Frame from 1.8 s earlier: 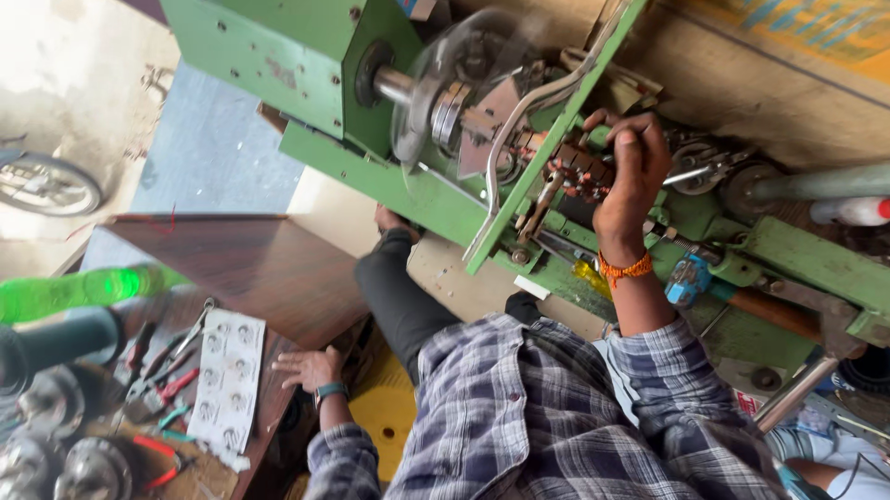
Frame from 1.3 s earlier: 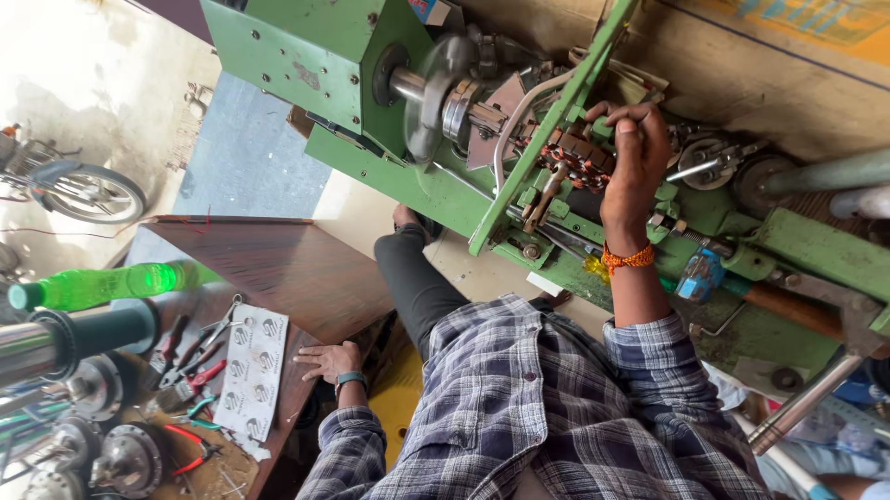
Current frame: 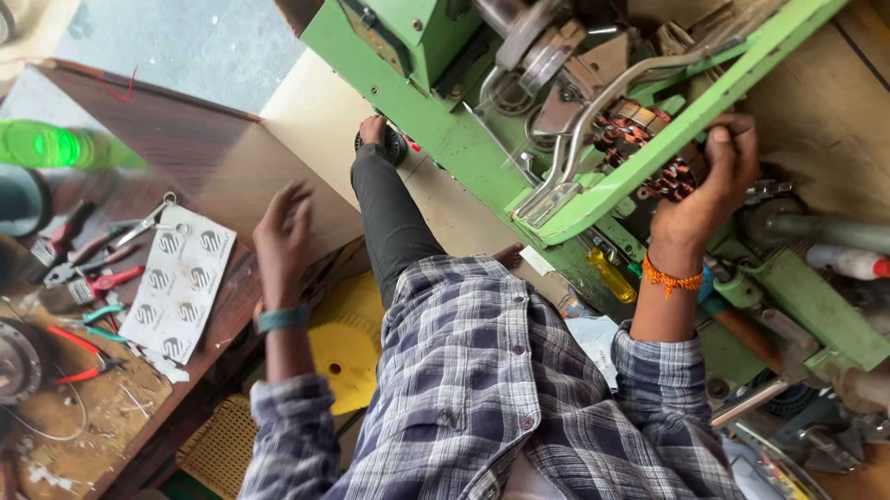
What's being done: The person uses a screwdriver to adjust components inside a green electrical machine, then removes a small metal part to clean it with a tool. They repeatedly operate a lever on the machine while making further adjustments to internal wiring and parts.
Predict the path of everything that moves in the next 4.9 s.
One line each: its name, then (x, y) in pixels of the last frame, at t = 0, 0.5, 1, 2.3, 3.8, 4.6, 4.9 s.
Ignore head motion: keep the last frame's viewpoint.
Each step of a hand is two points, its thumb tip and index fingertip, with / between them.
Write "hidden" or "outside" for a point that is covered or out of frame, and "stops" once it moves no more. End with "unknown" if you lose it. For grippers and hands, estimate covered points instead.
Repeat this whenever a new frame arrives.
copper-wound fan stator: (647, 150) (647, 150) (647, 150) (647, 150) (618, 171) (617, 155) (625, 159)
steel lever handle: (751, 401) (751, 401) (730, 377) (783, 415) stops
rotating steel winding arm: (526, 39) (526, 39) (587, 47) (489, 82) (459, 101) stops
left hand: (304, 209)/(297, 189) (455, 163)/(467, 151) (615, 29)/(603, 13) (507, 213)/(523, 182) (602, 174)/(614, 133) (578, 154)/(589, 124) (583, 152)/(594, 136)
right hand: (726, 134)/(714, 132) (825, 367)/(834, 362) (729, 371)/(737, 367) outside (633, 178)/(663, 154) (652, 181)/(664, 164) (833, 413)/(810, 413)

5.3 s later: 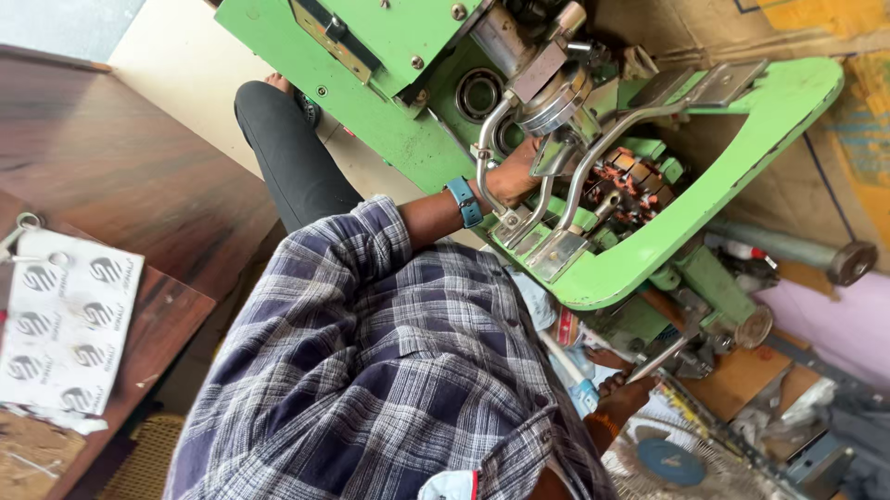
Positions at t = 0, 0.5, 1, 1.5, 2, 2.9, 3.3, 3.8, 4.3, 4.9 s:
copper-wound fan stator: (626, 185) (635, 168) (635, 168) (635, 168) (635, 168) (635, 168) (635, 168) (635, 168) (603, 177) (614, 169)
steel lever handle: (656, 361) (662, 348) (690, 342) (707, 339) (704, 338) (677, 364) (671, 370) hidden hidden hidden
left hand: (572, 165)/(577, 150) (477, 169)/(481, 156) (622, 267)/(636, 235) (658, 203)/(684, 170) (656, 233)/(721, 213) (633, 226)/(664, 223) (643, 231)/(640, 230) (577, 336)/(616, 333) (494, 222)/(509, 212) (444, 106)/(457, 75)
right hand: (665, 373)/(628, 365) (661, 362)/(631, 354) (656, 343)/(638, 343) (665, 337)/(654, 335) (657, 339)/(648, 340) (629, 360)/(632, 362) (629, 366)/(631, 366) (753, 308)/(750, 292) (617, 165)/(621, 146) (597, 171)/(612, 141)

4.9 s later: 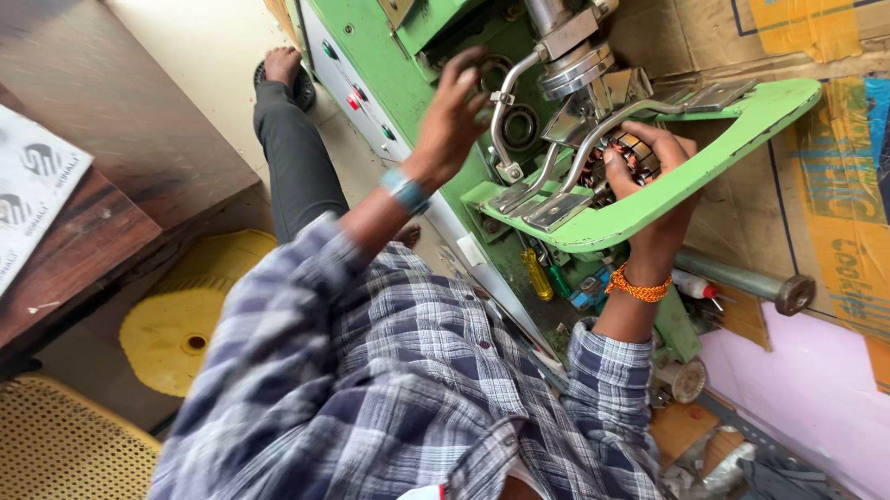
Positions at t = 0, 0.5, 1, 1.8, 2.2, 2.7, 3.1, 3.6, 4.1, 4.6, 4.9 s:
copper-wound fan stator: (626, 160) (626, 163) (640, 161) (644, 151) (624, 161) stops
rotating steel winding arm: (505, 90) (634, 10) (573, 7) stops
left hand: (473, 70)/(488, 47) (513, 51)/(504, 98) (315, 48)/(328, 53) (312, 97)/(298, 76) (211, 249)/(162, 235) (211, 265)/(138, 235) (209, 258)/(127, 233) (211, 259)/(131, 238) (200, 259)/(128, 239) stops
right hand: (610, 158)/(631, 129) (611, 156)/(638, 132) (629, 171)/(645, 143) (629, 165)/(643, 144) (629, 154)/(642, 148) (665, 188)/(670, 164) (717, 207)/(698, 170) (723, 223)/(692, 190) (725, 231)/(696, 193) (736, 218)/(710, 180) (730, 227)/(704, 185)

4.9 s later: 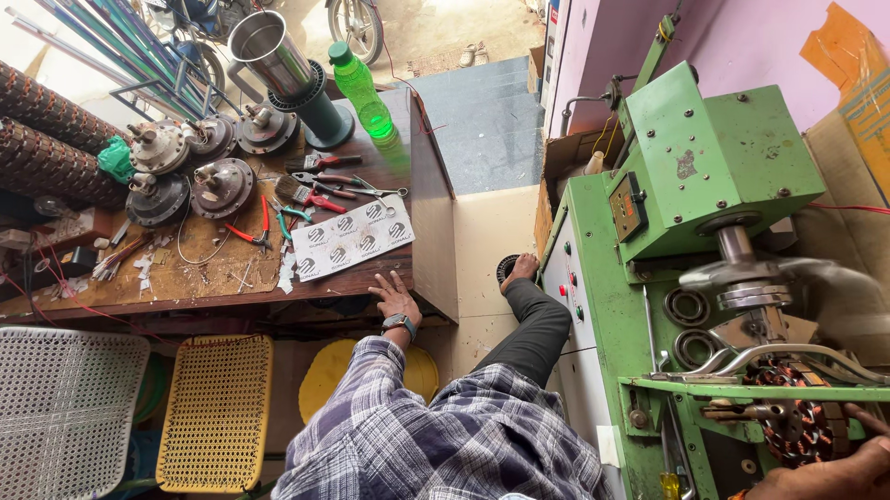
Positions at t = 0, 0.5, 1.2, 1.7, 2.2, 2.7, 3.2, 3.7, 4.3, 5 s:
left hand: (408, 303)/(388, 267) (409, 301)/(388, 264) (410, 296)/(389, 260) (413, 292)/(391, 256) (407, 281)/(386, 240) (415, 281)/(391, 242) (412, 293)/(388, 251) (410, 289)/(385, 250) (411, 288)/(385, 247) (420, 287)/(398, 247)
right hand: (874, 447)/(856, 414) (877, 445)/(858, 408) (881, 439)/(856, 403) (867, 415)/(853, 403) (851, 419)/(837, 404) (879, 404)/(854, 394) (884, 402)/(862, 393) (889, 399)/(868, 389) (888, 410)/(866, 400) outside/(875, 423)

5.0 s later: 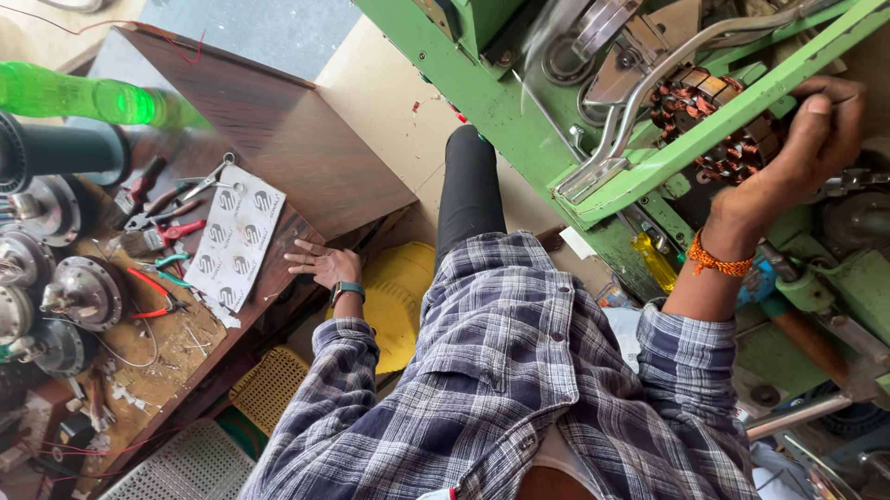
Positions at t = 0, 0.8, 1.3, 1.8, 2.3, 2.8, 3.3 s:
left hand: (344, 250)/(288, 240) (336, 257)/(278, 252) (336, 259)/(278, 253) (338, 260)/(280, 254) (351, 237)/(306, 229) (463, 139)/(477, 119) (483, 132)/(505, 121)
right hand: (823, 103)/(791, 111) (802, 104)/(770, 105) (814, 95)/(774, 96) (795, 84)/(764, 85) (791, 75)/(763, 76) (797, 109)/(804, 81) (799, 109)/(811, 88)

